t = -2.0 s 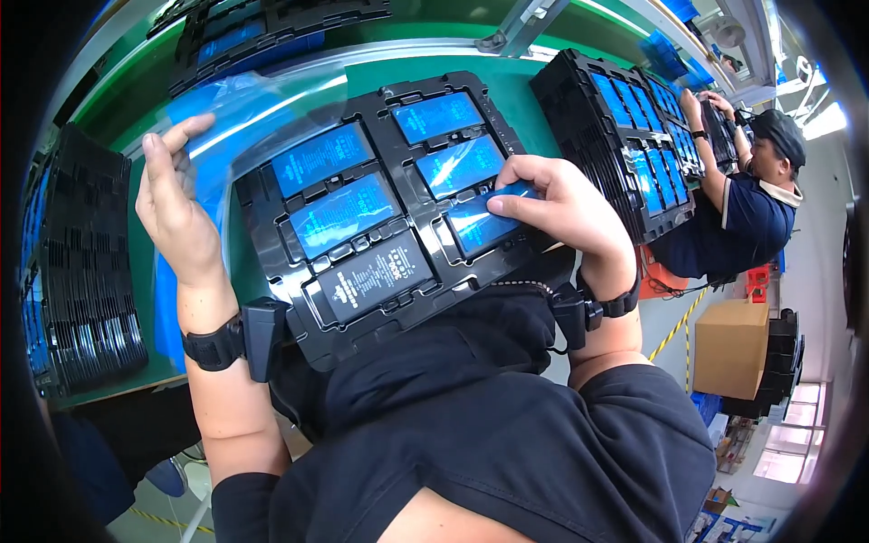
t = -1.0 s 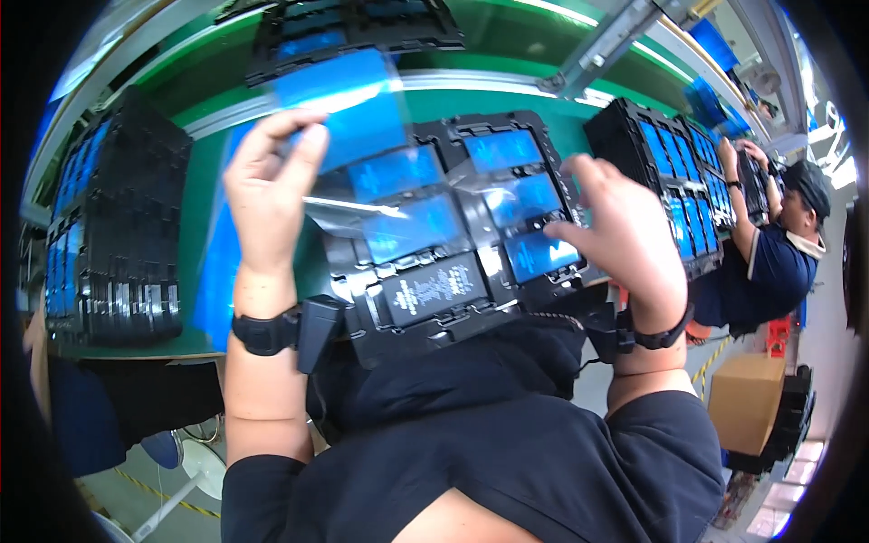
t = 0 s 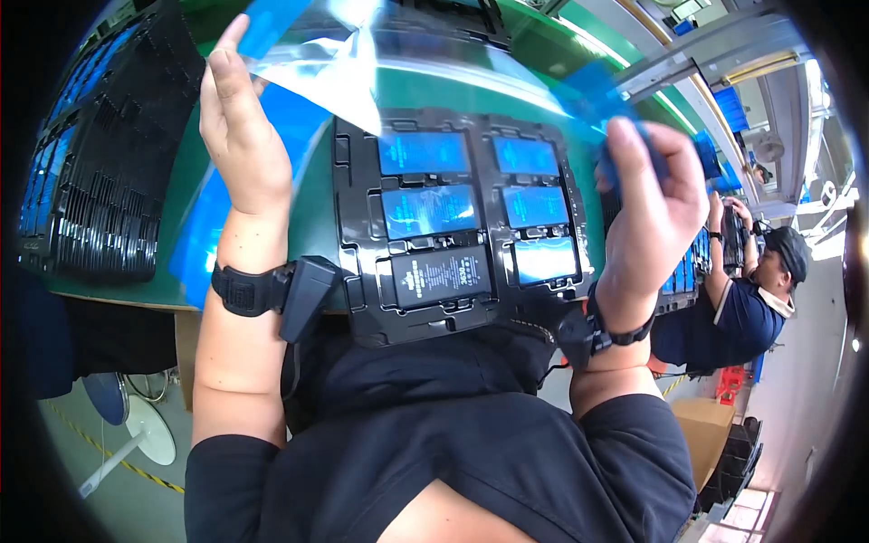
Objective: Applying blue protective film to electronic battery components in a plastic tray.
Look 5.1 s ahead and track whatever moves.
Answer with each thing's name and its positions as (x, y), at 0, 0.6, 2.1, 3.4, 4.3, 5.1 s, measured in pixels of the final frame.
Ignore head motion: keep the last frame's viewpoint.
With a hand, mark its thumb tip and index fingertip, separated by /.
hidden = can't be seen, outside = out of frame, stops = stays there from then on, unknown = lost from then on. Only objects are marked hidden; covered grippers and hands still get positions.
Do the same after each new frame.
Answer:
black plastic battery tray: (468, 224) (468, 224) (463, 217) (490, 209) (681, 228) (688, 220)
clear film backing sheet: (380, 61) (405, 97) (359, 19) (358, 62) (390, 69) (385, 77)
blue protective film piece: (546, 259) hidden (542, 260) (565, 263) (705, 275) (699, 258)
blue protective film piece: (611, 122) (454, 267) (430, 272) (452, 263) (687, 276) (672, 260)
blue protective film piece: (272, 20) hidden (304, 4) (332, 32) (337, 28) (338, 36)
left hand: (222, 57)/(250, 20) (268, 43)/(256, 9) (275, 47)/(263, 19) (335, 67)/(316, 41) (294, 68)/(297, 43) (309, 64)/(305, 41)
right hand: (611, 131)/(622, 130) (446, 261)/(460, 257) (568, 200)/(590, 195) (606, 189)/(590, 163) (696, 307)/(707, 291) (714, 263)/(741, 257)

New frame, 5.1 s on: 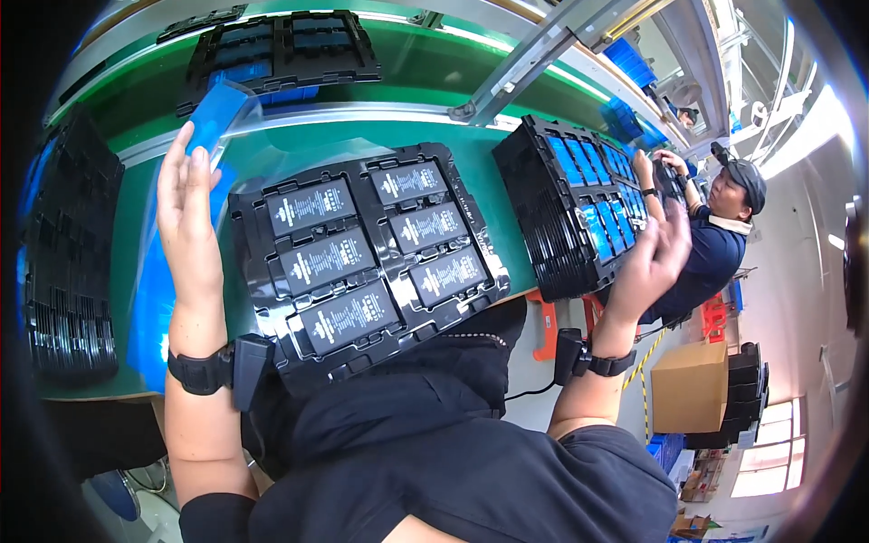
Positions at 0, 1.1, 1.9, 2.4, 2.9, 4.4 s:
clear film backing sheet: (265, 143) (273, 164) (307, 182) (287, 228) (244, 409) hidden
blue protective film piece: (217, 115) (229, 119) (306, 136) (296, 165) (339, 169) (263, 201)
left hand: (196, 151)/(194, 126) (242, 153)/(209, 116) (295, 172)/(261, 105) (316, 222)/(259, 147) (247, 426)/(226, 410) (179, 301)/(252, 300)
right hand: (640, 221)/(668, 206) (536, 208)/(574, 177) (342, 152)/(335, 133) (325, 180)/(308, 168) (346, 179)/(333, 163) (296, 220)/(276, 195)

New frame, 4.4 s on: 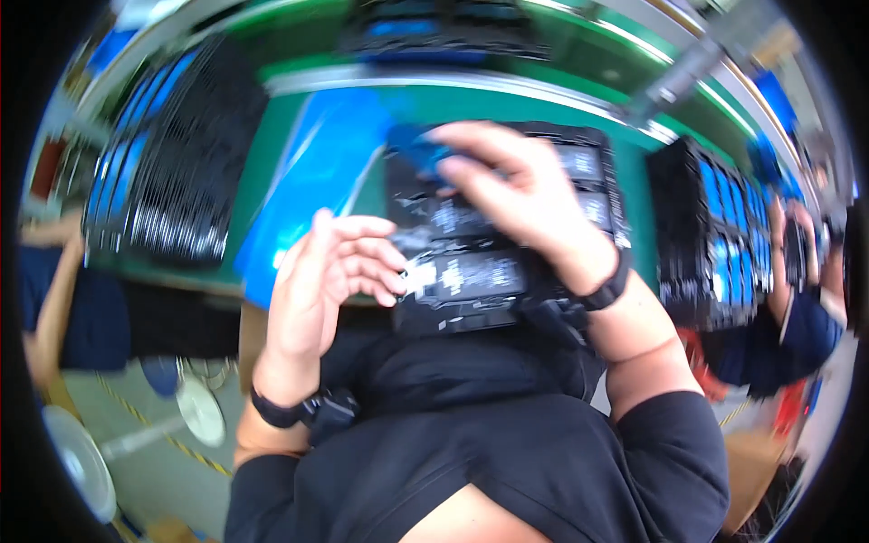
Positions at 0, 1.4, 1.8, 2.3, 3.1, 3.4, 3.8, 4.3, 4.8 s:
blue protective film piece: (418, 147) hidden (463, 131) (463, 164) (464, 165) (462, 167) (461, 170) (457, 167) (454, 163)
left hand: (312, 215)/(385, 235) (379, 197)/(360, 156) (406, 219)/(379, 171) (417, 221)/(388, 171) unknown
right hand: (448, 171)/(432, 144) (421, 115)/(424, 113) (484, 125)/(496, 126) (478, 151)/(492, 151) (478, 153)/(492, 155) (477, 155)/(491, 155) (478, 163)/(496, 155) (474, 166)/(487, 157) (473, 169)/(486, 156)

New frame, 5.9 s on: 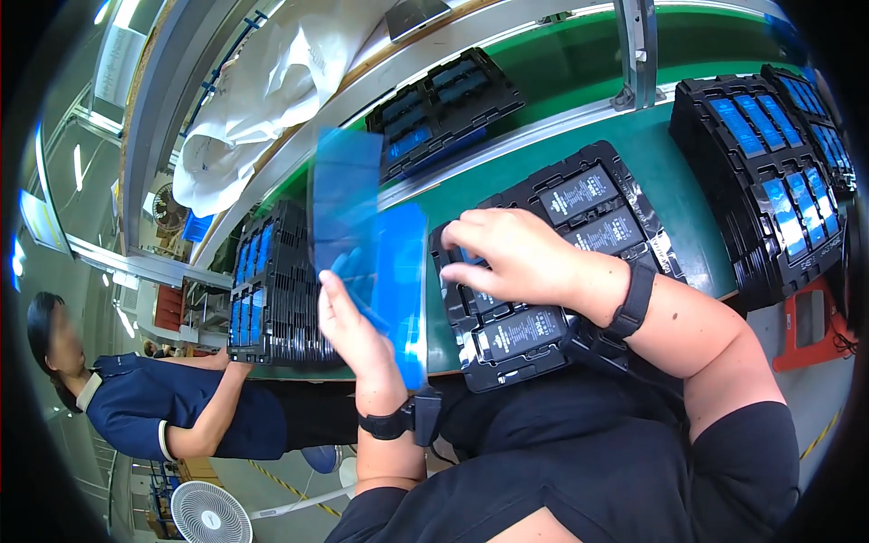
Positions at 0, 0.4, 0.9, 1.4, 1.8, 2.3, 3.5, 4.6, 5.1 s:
clear sheet of blue films: (346, 224) (443, 210) (467, 194) (454, 235) (454, 239) (437, 268) (442, 269) (493, 313) (485, 298)
blue protective film piece: hidden hidden hidden hidden hidden hidden (440, 178) (574, 185) (574, 194)
left hand: (323, 273)/(354, 261) (379, 240)/(429, 216) (416, 262)/(390, 229) (472, 274)/(433, 237) (450, 284)/(457, 284) (442, 311)/(412, 262) (407, 300)/(438, 317) (443, 357)/(487, 347) (445, 353)/(487, 346)
right hand: (454, 274)/(459, 248) (447, 331)/(426, 226) (466, 196)/(455, 195) (453, 245)/(445, 239) (472, 252)/(455, 168) (479, 278)/(478, 266) (483, 188)/(481, 187) (581, 176)/(594, 177) (582, 186)/(592, 183)

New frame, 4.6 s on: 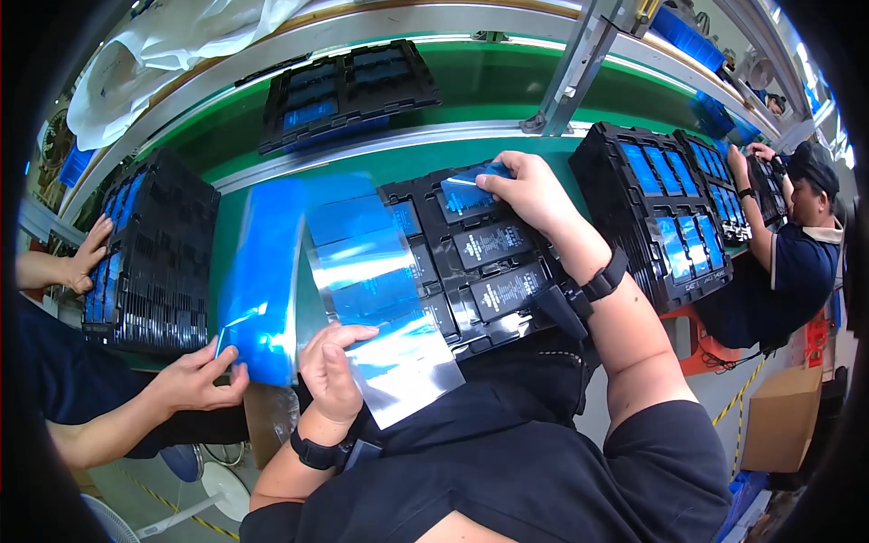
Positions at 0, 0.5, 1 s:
clear sheet of blue films: (380, 301) (373, 284) (372, 281)

